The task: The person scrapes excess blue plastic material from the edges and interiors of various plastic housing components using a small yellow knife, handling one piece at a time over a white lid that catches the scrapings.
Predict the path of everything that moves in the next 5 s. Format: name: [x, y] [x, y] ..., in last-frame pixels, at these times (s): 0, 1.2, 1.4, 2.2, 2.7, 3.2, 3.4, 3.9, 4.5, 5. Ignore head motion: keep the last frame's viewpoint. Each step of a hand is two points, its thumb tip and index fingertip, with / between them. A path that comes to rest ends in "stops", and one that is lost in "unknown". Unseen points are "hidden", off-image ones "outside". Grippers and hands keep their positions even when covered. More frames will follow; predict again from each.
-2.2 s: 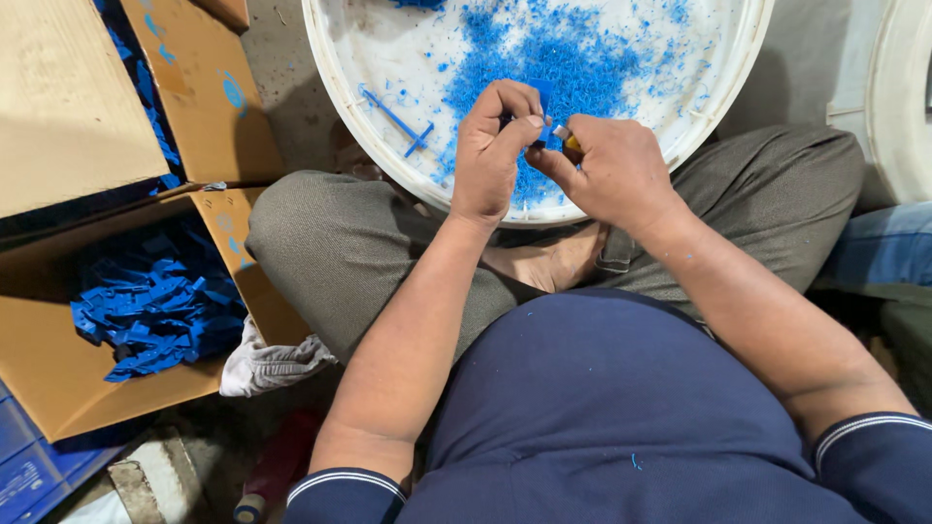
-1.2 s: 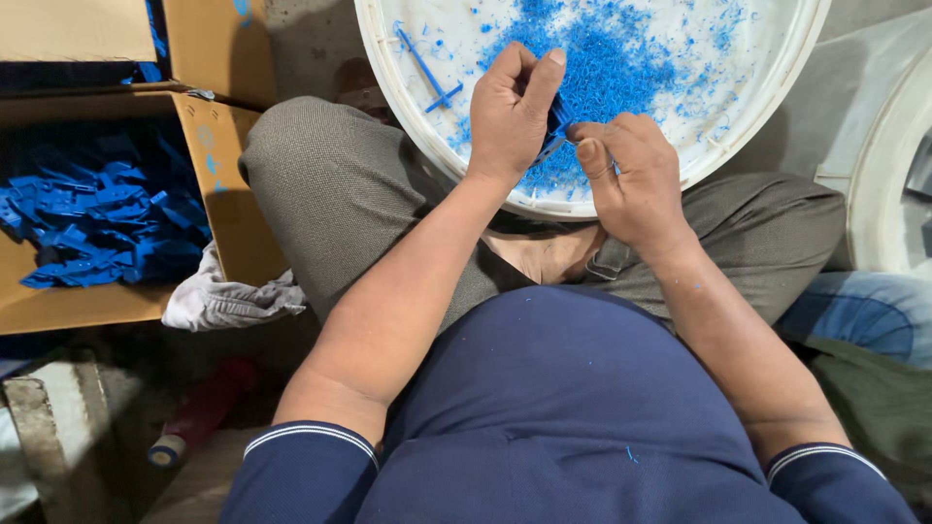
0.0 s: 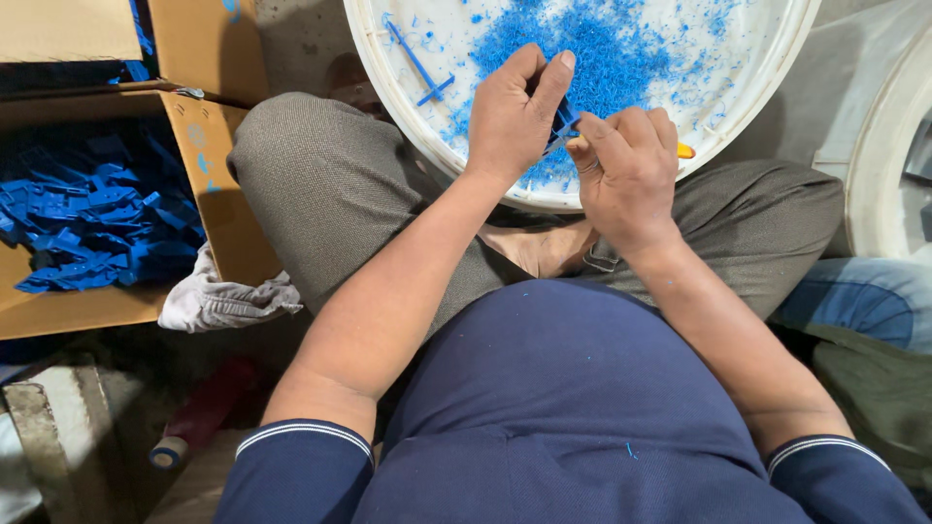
small yellow knife: [641, 144] [611, 131] [605, 129] [597, 129] [585, 133] [587, 129] [592, 129] [580, 141] [585, 138] [590, 138]
left hand: [569, 59]/[537, 97] [553, 47]/[541, 88] [547, 44]/[550, 85] [579, 64]/[567, 94] [578, 66]/[564, 100] [576, 63]/[559, 98] [576, 62]/[559, 99] [577, 64]/[559, 103] [576, 57]/[562, 91] [580, 65]/[568, 86]
right hand: [568, 137]/[578, 121] [618, 96]/[598, 88] [571, 134]/[586, 108] [536, 171]/[588, 136] [528, 177]/[584, 131] [527, 174]/[586, 136] [528, 171]/[590, 132] [523, 172]/[582, 147] [527, 164]/[584, 143] [533, 172]/[586, 140]

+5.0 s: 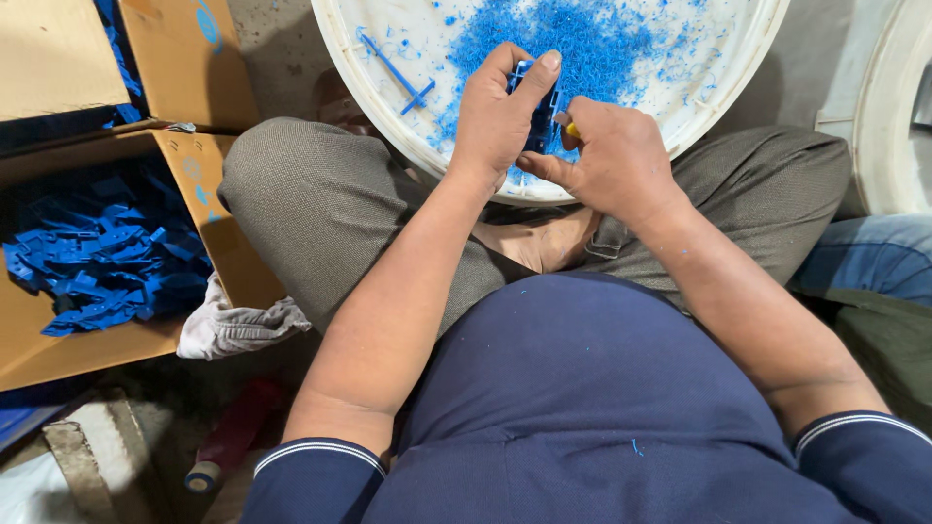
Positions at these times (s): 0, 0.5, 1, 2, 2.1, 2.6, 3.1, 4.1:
small yellow knife: [572, 130] [573, 127] [567, 143] [568, 149] [586, 131] [578, 135] [582, 133] [572, 130]
left hand: [552, 58]/[544, 81] [548, 56]/[538, 82] [549, 59]/[539, 83] [529, 54]/[525, 82] [519, 51]/[515, 79] [516, 58]/[520, 74] [510, 56]/[512, 84] [523, 59]/[519, 92]
right hand: [519, 170]/[569, 132] [518, 164]/[571, 130] [515, 163]/[573, 147] [523, 153]/[576, 157] [536, 141]/[583, 146] [538, 136]/[572, 153] [531, 158]/[570, 143] [525, 159]/[574, 135]

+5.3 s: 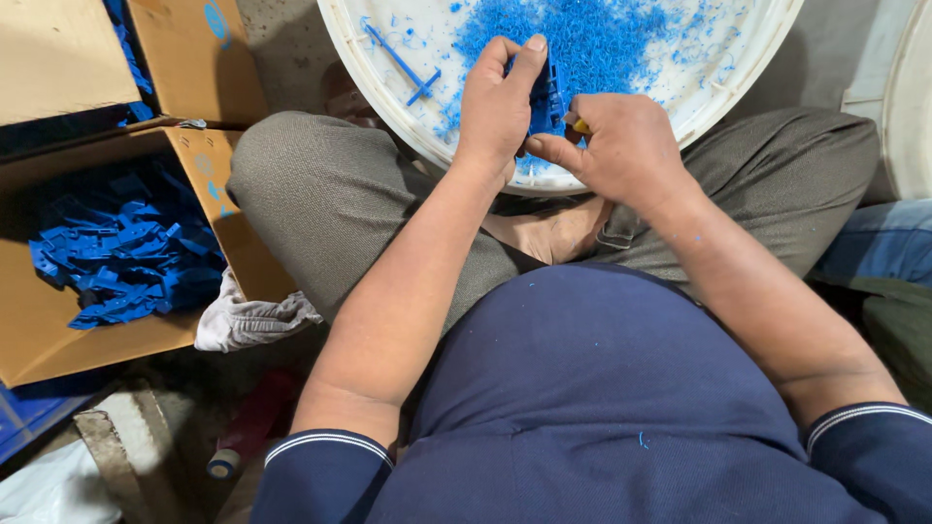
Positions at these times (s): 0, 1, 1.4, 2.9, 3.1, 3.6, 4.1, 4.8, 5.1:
blue plastic housing: [545, 92] [548, 104] [546, 100] [516, 55] [502, 68] [522, 71] [513, 82] [519, 83] [521, 82]
small yellow knife: [580, 127] [581, 130] [578, 140] [609, 145] [597, 133] [581, 135] [546, 156] [560, 113] [547, 134]
left hand: [537, 40]/[532, 74] [518, 35]/[533, 49] [512, 37]/[525, 36] [532, 48]/[495, 49] [490, 21]/[487, 32] [501, 21]/[490, 39] [487, 37]/[483, 56] stops
right hand: [531, 151]/[578, 135] [538, 149]/[583, 132] [536, 146]/[587, 152] [596, 157]/[576, 115] [602, 164]/[592, 97] [605, 163]/[577, 113] [577, 181]/[538, 141] [597, 156]/[569, 112] [592, 177]/[557, 138]

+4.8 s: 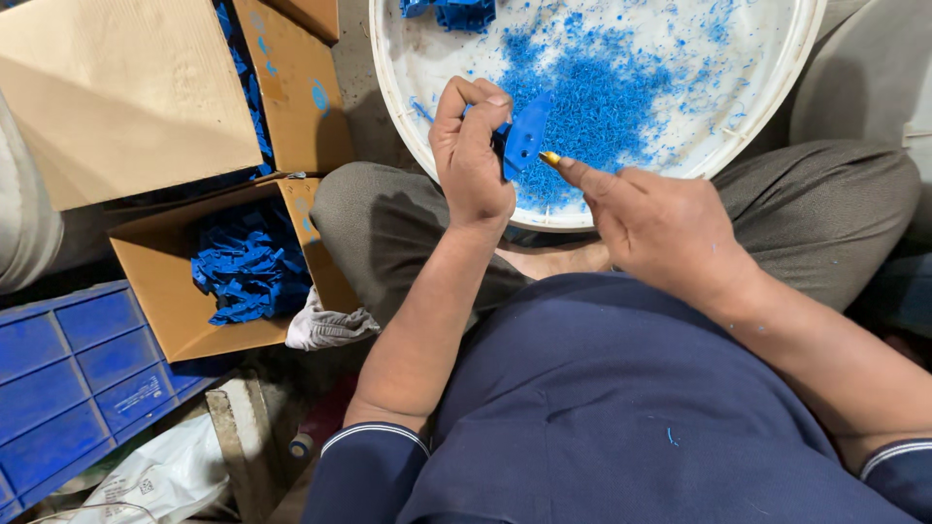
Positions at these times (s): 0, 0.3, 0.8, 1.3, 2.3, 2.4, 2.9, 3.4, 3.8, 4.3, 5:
blue plastic housing: [521, 137] [523, 136] [520, 133] [523, 137] [566, 106] [554, 106] [532, 113] [537, 125] stops
small yellow knife: [556, 162] [545, 179] [551, 182] [556, 173] [628, 129] [621, 130] [592, 164] [573, 166] [589, 157] [563, 155] [563, 146]
left hand: [496, 104]/[491, 120] [495, 103]/[493, 118] [491, 104]/[491, 118] [497, 111]/[496, 121] [548, 95]/[554, 71] [540, 78]/[546, 76] [523, 98]/[520, 101] [521, 98]/[512, 109] [520, 100]/[514, 112] [518, 93]/[511, 110] [518, 90]/[511, 113]
right hand: [594, 197]/[563, 161] [591, 215]/[553, 184] [592, 220]/[563, 190] [598, 206]/[570, 181] [637, 168]/[637, 113] [635, 165]/[628, 114] [619, 195]/[610, 158] [592, 188]/[574, 155] [597, 175]/[583, 136] [593, 187]/[574, 152] [602, 181]/[570, 155]

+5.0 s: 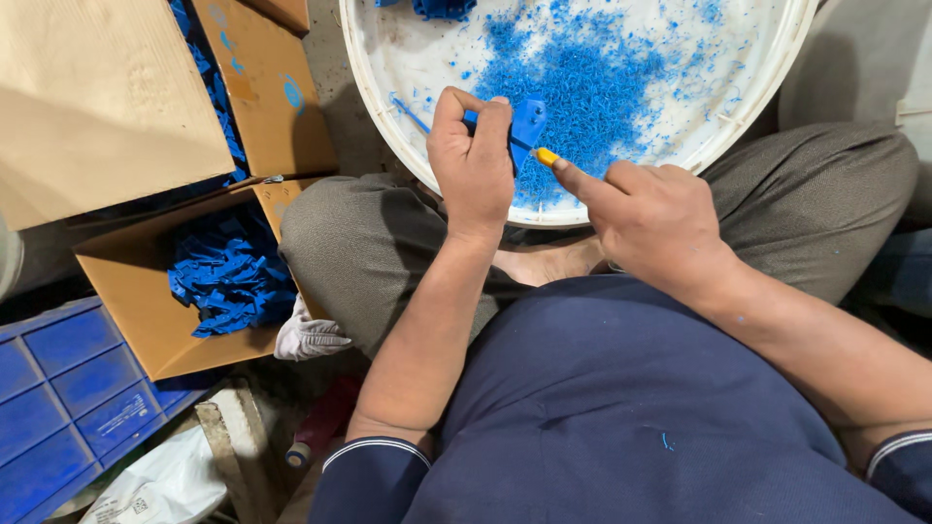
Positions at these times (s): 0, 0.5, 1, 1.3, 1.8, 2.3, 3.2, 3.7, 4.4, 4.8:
blue plastic housing: [521, 131] [528, 126] [607, 165] [624, 110] [570, 75] [582, 145] [582, 133] stops
small yellow knife: [549, 157] [554, 160] [645, 124] [635, 54] [660, 97] [610, 168] [610, 148] [616, 136] [624, 153] [622, 154]
left hand: [499, 99]/[493, 124] [507, 105]/[501, 128] [596, 128]/[601, 136] [637, 172]/[621, 85] [608, 141]/[576, 56] [609, 196]/[601, 128] [636, 169]/[596, 115] [656, 151]/[594, 104] [640, 179]/[603, 110] [642, 181]/[606, 112]
right hand: [592, 193]/[557, 168] [596, 194]/[565, 172] [629, 159]/[630, 165] [653, 96]/[640, 106] [664, 121]/[656, 91] [620, 176]/[624, 157] [635, 165]/[623, 138] [636, 151]/[627, 136] [639, 164]/[638, 144] [637, 166]/[635, 145]

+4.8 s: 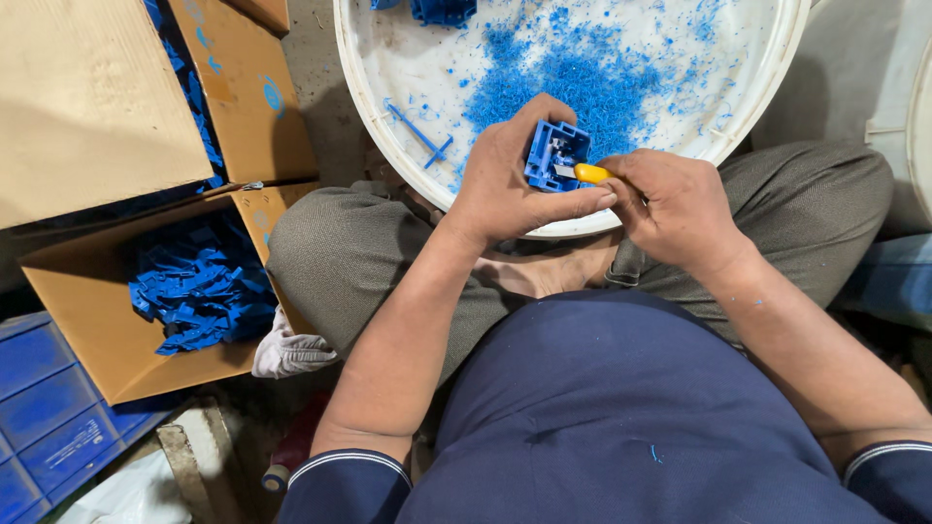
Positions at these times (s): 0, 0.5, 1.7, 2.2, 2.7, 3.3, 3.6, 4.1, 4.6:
blue plastic housing: [556, 156] [552, 158] [551, 165] [550, 162] [554, 163] [556, 168] [556, 168] [575, 173] [560, 135]
small yellow knife: [591, 173] [586, 174] [586, 179] [584, 175] [599, 170] [591, 170] [590, 169] [615, 180] [596, 132]
left hand: [609, 200]/[575, 133] [608, 189]/[566, 131] [604, 196]/[567, 141] [603, 186]/[564, 134] [584, 179]/[565, 123] [579, 179]/[567, 129] [578, 181]/[568, 130] [614, 208]/[586, 152] [607, 167]/[556, 132]
right hand: [605, 186]/[604, 165] [599, 188]/[597, 165] [598, 192]/[596, 171] [598, 189]/[597, 169] [609, 170]/[605, 166] [599, 171]/[607, 174] [597, 170]/[605, 174] [636, 200]/[621, 176] [614, 140]/[602, 119]

